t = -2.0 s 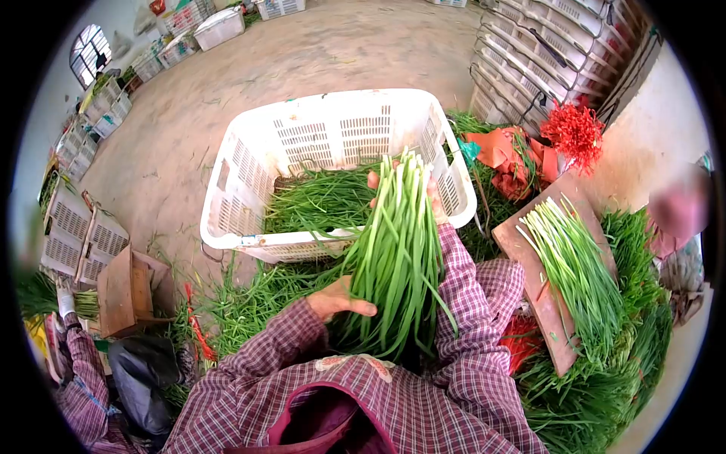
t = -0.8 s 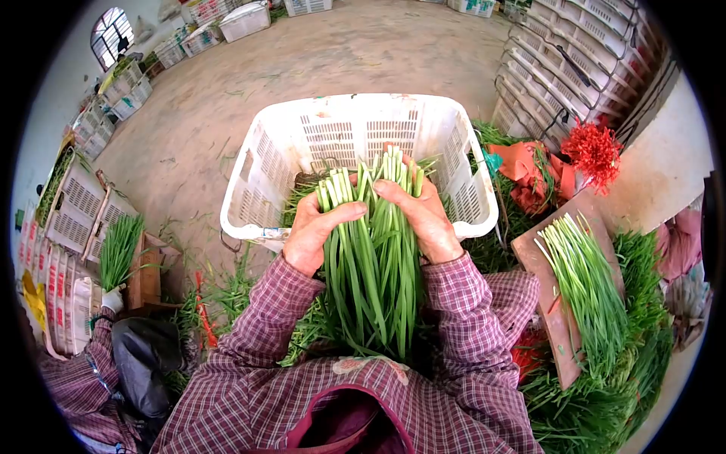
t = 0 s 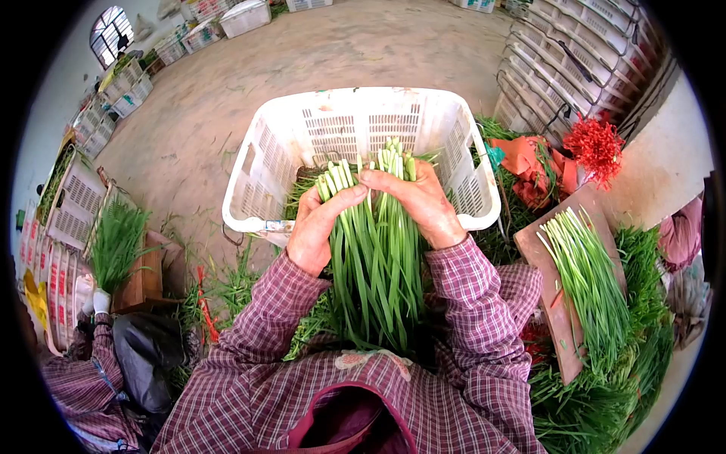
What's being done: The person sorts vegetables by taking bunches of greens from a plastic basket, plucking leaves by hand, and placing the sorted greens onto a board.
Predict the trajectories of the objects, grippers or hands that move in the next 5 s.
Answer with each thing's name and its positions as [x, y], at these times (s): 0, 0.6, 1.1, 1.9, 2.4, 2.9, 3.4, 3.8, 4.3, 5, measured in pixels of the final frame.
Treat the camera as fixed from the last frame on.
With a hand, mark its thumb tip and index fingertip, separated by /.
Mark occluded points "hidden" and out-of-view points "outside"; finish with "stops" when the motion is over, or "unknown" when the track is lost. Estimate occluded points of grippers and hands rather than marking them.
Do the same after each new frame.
bunch of green chives: [374, 244] [325, 220] [305, 213] [340, 255] [310, 219] [276, 192] [308, 195] [296, 178] [288, 158] [239, 103]
left hand: [359, 193]/[363, 177] [168, 125]/[177, 125] [245, 120]/[257, 105] [320, 184]/[345, 166] [303, 128]/[316, 107] [278, 103]/[291, 78] [304, 97]/[315, 82] [314, 80]/[323, 62] [301, 62]/[308, 40] [333, 52]/[328, 28]
right hand: [368, 176]/[363, 167] [482, 112]/[478, 110] [327, 118]/[334, 91] [309, 173]/[311, 129] [311, 171]/[330, 159] [366, 69]/[370, 61] [323, 104]/[318, 88] [332, 90]/[326, 66] [383, 47]/[401, 48] [405, 63]/[410, 63]

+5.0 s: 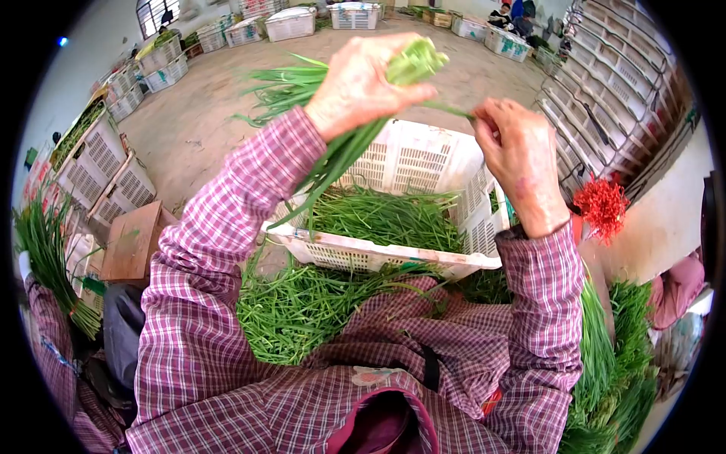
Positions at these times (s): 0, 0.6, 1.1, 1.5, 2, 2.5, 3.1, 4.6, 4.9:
bunch of green chives: [335, 108] [380, 239] [379, 258] [379, 258] [376, 261] [375, 258] [380, 255] [375, 242] [361, 210]
left hand: [429, 92]/[427, 70] [444, 299]/[462, 287] [444, 332]/[443, 324] [435, 331]/[433, 328] [443, 330]/[438, 326] [439, 311]/[451, 313] [440, 336]/[450, 326] [453, 340]/[464, 331] [455, 267]/[465, 250]
right hand: [482, 117]/[483, 117] [502, 282]/[500, 277] [429, 254]/[422, 243] [421, 229]/[422, 228] [383, 244]/[376, 230] [403, 265]/[409, 261] [408, 257]/[400, 263] [344, 250]/[347, 249] [382, 219]/[371, 192]

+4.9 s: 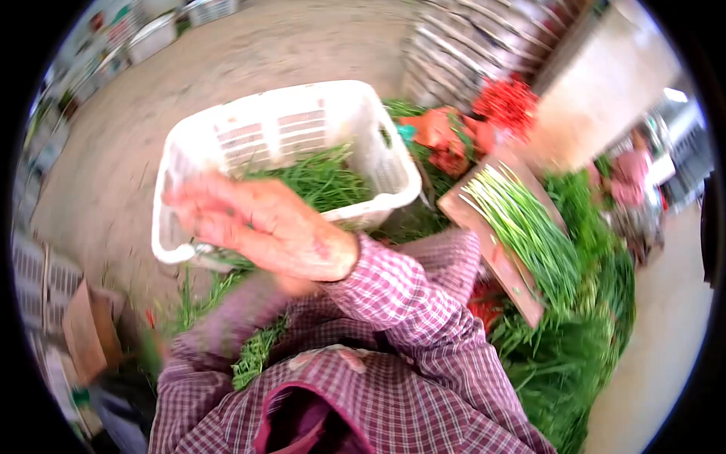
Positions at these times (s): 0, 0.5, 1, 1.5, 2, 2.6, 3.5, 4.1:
bunch of green chives: [245, 202] [193, 152] [451, 26] [567, 211] [526, 214] [517, 208] stops
left hand: [336, 233]/[342, 208] [145, 71]/[147, 56] outside [568, 164]/[562, 157] [523, 201]/[531, 175] [415, 157]/[417, 134] [338, 160]/[321, 138] [347, 178]/[341, 162]
right hand: [209, 228]/[193, 201] [370, 190]/[370, 172] [436, 119]/[565, 60] [565, 223]/[588, 186] [519, 227]/[532, 188] [515, 198]/[522, 182] [381, 145]/[397, 124] [383, 144]/[394, 124]

